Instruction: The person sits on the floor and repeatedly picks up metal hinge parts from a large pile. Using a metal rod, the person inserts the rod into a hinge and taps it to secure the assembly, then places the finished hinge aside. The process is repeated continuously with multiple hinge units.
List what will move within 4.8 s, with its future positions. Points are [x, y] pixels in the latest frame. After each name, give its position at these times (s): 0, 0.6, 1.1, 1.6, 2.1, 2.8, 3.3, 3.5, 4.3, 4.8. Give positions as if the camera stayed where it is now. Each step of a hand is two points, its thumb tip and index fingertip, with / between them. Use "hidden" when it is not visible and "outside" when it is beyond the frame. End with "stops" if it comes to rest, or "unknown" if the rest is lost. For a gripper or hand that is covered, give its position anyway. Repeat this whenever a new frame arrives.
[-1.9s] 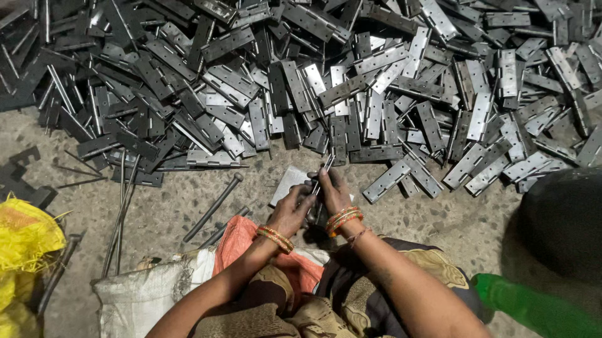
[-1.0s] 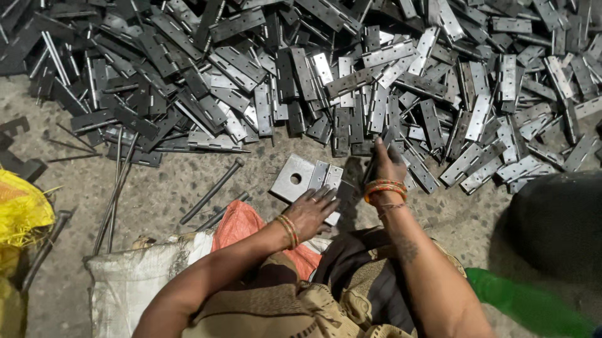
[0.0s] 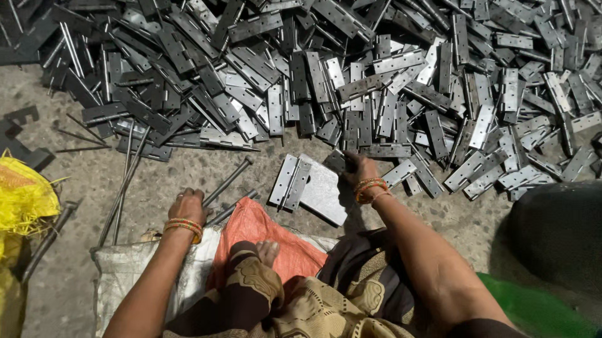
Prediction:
long steel bolt used as a tapping rod: [222, 186] [223, 183] [281, 139] [310, 170] [315, 174] [290, 187] [333, 150] [354, 174] [312, 179] [338, 145]
dark steel butt hinge: [339, 163] [335, 166] [335, 167] [332, 173] [328, 178] [327, 177] [341, 184] [351, 187] [338, 179] [342, 190]
left hand: [209, 210]/[199, 198] [208, 202]/[201, 192] [268, 156]/[260, 154] [300, 183]/[297, 179] [307, 187]/[302, 180] [282, 204]/[279, 201] [314, 183]/[314, 173] [336, 192]/[333, 181] [303, 201]/[300, 208] [321, 189]/[317, 184]
right hand: [339, 172]/[343, 148] [335, 170]/[339, 156] [337, 172]/[341, 160] [334, 178]/[341, 168] [344, 175]/[345, 171] [337, 190]/[343, 179] [353, 176]/[355, 169] [384, 161]/[385, 154] [344, 200]/[352, 175] [354, 173]/[371, 163]

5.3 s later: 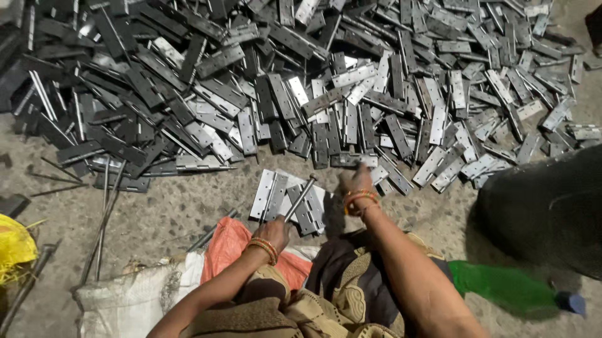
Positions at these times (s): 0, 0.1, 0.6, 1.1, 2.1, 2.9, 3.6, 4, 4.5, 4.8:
long steel bolt used as a tapping rod: [297, 202] [296, 203] [284, 178] [289, 207] [277, 176] [296, 188] [269, 201] [220, 192] [215, 202] [212, 210]
dark steel butt hinge: [307, 208] [307, 208] [318, 201] [326, 199] [314, 190] [309, 197] [310, 196] [370, 162] outside hidden
left hand: [290, 223]/[282, 222] [289, 223]/[282, 225] [276, 210]/[274, 207] [278, 227]/[270, 225] [267, 197]/[262, 192] [281, 208]/[282, 200] [262, 205]/[261, 200] [245, 204]/[241, 201] unknown
right hand: [339, 170]/[356, 162] [318, 188]/[338, 164] [319, 213]/[335, 191] [324, 208]/[340, 192] [313, 191]/[321, 171] [311, 198]/[310, 184] [312, 196]/[313, 182] [380, 162]/[379, 161] outside [352, 157]/[357, 148]

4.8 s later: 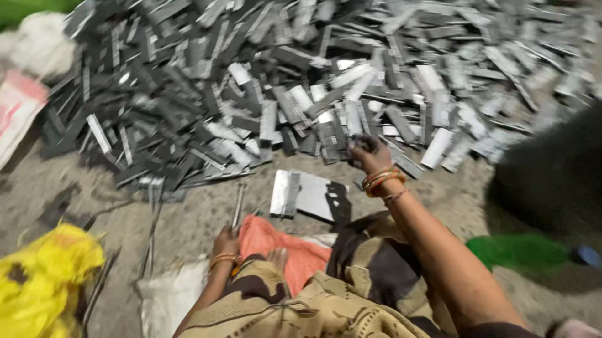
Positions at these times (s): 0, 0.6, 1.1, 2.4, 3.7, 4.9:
long steel bolt used as a tapping rod: [237, 210] [237, 212] [238, 210] [238, 187] [298, 179] [245, 196]
steel butt hinge: [285, 193] [283, 192] [334, 173] [314, 180] [312, 184] [290, 215]
left hand: [236, 227]/[234, 225] [236, 229]/[232, 229] [237, 228]/[233, 228] [234, 197]/[232, 200] [280, 196]/[278, 188] [279, 204]/[281, 206]
right hand: [351, 146]/[355, 137] [277, 196]/[300, 163] [325, 166]/[344, 157] [310, 176]/[312, 168] [311, 187]/[306, 176] [291, 206]/[301, 201]

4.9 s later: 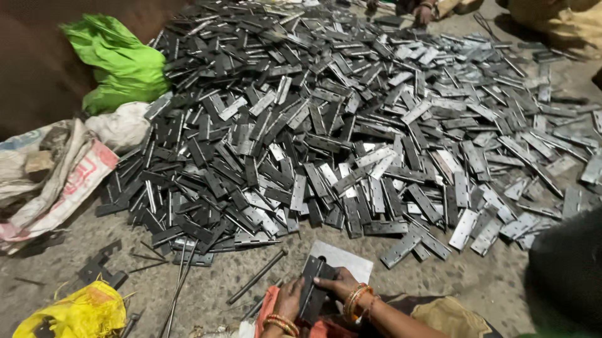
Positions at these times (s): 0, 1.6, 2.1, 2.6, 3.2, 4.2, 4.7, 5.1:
steel butt hinge: [315, 289] [354, 263] [399, 240] outside hidden hidden hidden hidden
left hand: [304, 276]/[306, 279] [343, 245]/[338, 252] [308, 268]/[307, 273] unknown
right hand: [316, 279]/[325, 275] [357, 269]/[346, 255] [405, 240]/[410, 249] outside [376, 249]/[379, 243] [392, 249]/[397, 242] [398, 253]/[403, 244] [421, 262]/[422, 252]

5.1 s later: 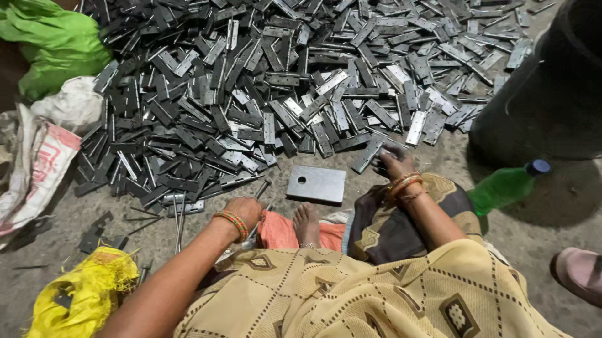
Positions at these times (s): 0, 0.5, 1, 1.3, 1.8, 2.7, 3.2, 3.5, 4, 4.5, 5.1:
shiny steel butt hinge: [269, 128] [269, 128] [269, 128] [271, 130] [290, 163] [312, 184] [319, 188] [323, 187] stops
left hand: [259, 213]/[256, 213] [290, 204]/[286, 198] [281, 140]/[268, 125] [275, 144]/[265, 127] [287, 165]/[286, 160] [312, 193]/[306, 187] [314, 188]/[313, 188] [317, 190]/[319, 188] [311, 189]/[308, 185] [282, 164]/[268, 159] [281, 166]/[261, 158]
right hand: [381, 151]/[382, 144] [354, 146]/[357, 142] [338, 163]/[344, 154] [335, 162]/[340, 155] [332, 170]/[337, 163] [318, 180]/[327, 179] [319, 183]/[321, 179] [322, 180]/[325, 176] [330, 182]/[331, 172] [337, 184]/[339, 173] [333, 181]/[338, 172]

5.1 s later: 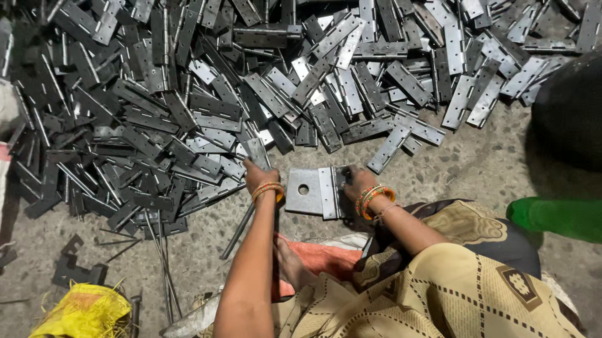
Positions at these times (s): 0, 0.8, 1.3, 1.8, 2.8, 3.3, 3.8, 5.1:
dark folded steel hinge: [258, 158] [271, 152] [298, 176] [299, 170] [297, 166] [294, 159] [299, 171] [324, 232]
left hand: [275, 170]/[246, 161] [283, 171]/[268, 161] [300, 189]/[294, 183] [299, 186]/[291, 180] [296, 184]/[289, 177] [294, 181]/[287, 172] [302, 191]/[293, 185] [321, 238]/[310, 228]
right hand: [343, 184]/[349, 168] [336, 181]/[343, 166] [335, 179]/[339, 165] [334, 178]/[336, 164] [332, 177]/[334, 164] [331, 179]/[335, 166] [328, 178]/[332, 167] [321, 235]/[328, 216]

